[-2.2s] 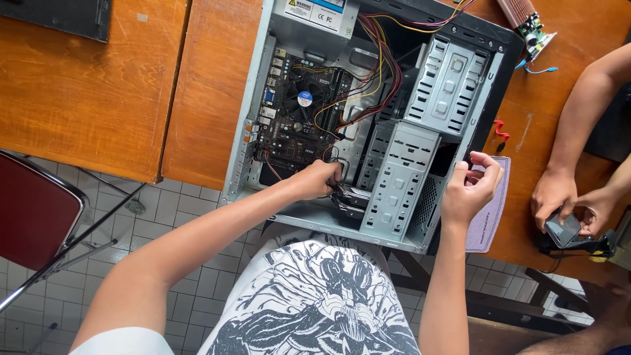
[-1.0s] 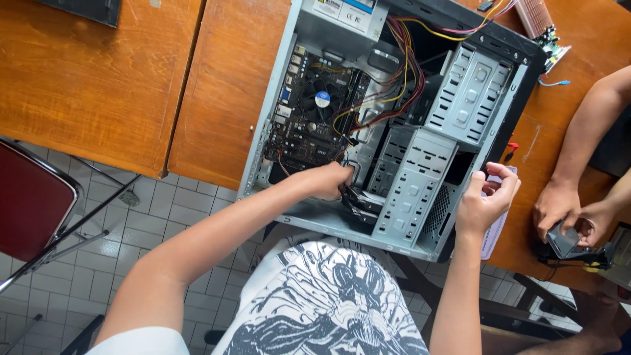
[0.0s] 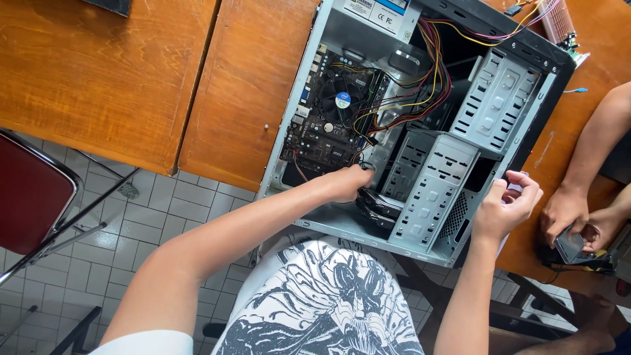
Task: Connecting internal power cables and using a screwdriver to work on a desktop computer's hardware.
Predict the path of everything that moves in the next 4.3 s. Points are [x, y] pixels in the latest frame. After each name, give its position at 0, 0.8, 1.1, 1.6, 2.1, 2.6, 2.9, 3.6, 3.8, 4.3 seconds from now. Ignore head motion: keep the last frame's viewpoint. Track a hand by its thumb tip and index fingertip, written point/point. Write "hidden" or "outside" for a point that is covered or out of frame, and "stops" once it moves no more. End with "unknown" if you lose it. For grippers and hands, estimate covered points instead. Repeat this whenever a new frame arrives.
yellow and black drive power cable: [363, 148] [363, 146] [362, 147] [361, 147] [360, 148] [363, 151] [359, 163] [398, 167] stops
multicolored power cable bundle with black connectors: [479, 38] [479, 38] [479, 38] [479, 38] [479, 38] [479, 38] [479, 38] [519, 23] [527, 7] outside
left hand: [348, 188]/[365, 186] [350, 192]/[362, 190] [348, 192]/[360, 189] [348, 193]/[362, 187] [356, 199]/[363, 187] [360, 201]/[368, 186] [351, 205]/[361, 204] [523, 48]/[539, 6] [522, 26]/outside outside

